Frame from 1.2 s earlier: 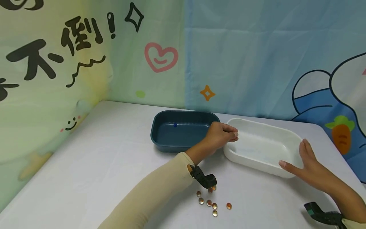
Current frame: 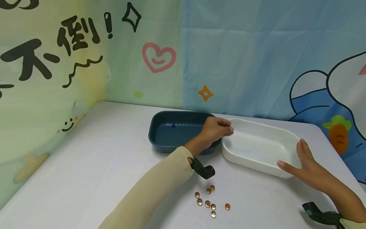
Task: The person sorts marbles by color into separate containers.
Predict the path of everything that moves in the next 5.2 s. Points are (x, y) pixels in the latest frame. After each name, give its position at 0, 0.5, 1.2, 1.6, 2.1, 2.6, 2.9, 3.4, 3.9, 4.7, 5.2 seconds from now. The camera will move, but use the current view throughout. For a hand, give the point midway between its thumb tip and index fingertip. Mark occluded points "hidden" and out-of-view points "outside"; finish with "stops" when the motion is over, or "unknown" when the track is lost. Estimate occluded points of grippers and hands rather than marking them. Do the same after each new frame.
left hand: (235, 126) (235, 128) (236, 135) (239, 141) (240, 160) (228, 173) (219, 179) (205, 183) (201, 188) (204, 190) (203, 187)

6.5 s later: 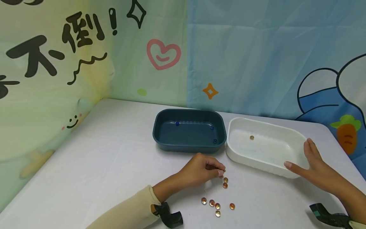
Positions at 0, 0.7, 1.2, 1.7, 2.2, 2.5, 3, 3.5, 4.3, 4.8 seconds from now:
amber glass marble: (223, 172) (236, 158) (239, 149) (239, 141) (240, 134) (239, 131) (241, 132) (259, 139) stops
left hand: (226, 170) (239, 157) (242, 148) (242, 141) (242, 133) (241, 130) (242, 131) (242, 132) (240, 152) (234, 164)

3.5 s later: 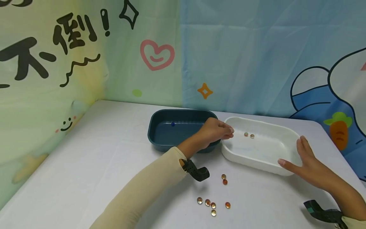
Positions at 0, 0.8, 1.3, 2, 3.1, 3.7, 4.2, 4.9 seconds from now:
amber glass marble: (224, 177) (224, 177) (224, 177) (224, 177) (223, 175) (224, 175) (226, 168) (234, 155)
left hand: (236, 131) (234, 151) (229, 163) (229, 172) (229, 172) (229, 173) (230, 167) (238, 154)

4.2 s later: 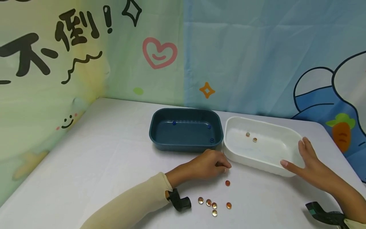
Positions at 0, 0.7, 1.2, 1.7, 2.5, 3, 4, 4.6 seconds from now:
amber glass marble: (228, 169) (238, 155) (242, 140) (239, 136) (237, 132) (264, 144) stops
left hand: (232, 167) (241, 154) (245, 140) (243, 135) (242, 131) (242, 129) (246, 156) (234, 169)

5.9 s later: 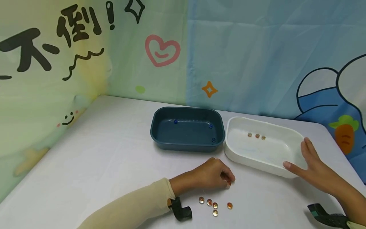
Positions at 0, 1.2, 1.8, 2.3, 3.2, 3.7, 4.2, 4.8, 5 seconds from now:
reddish amber glass marble: (229, 183) (240, 172) (240, 156) (239, 142) (237, 132) (239, 127) (289, 149) stops
left hand: (234, 182) (242, 171) (242, 154) (241, 142) (239, 130) (240, 126) (243, 132) (239, 155) (233, 163)

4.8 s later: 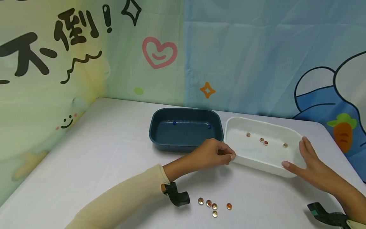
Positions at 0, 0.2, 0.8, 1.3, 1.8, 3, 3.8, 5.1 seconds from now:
amber glass marble: (201, 201) (201, 201) (201, 201) (201, 201) (201, 201) (201, 198) (203, 194) (224, 142)
left hand: (237, 156) (231, 163) (216, 180) (203, 189) (204, 192) (207, 197) (210, 193) (228, 141)

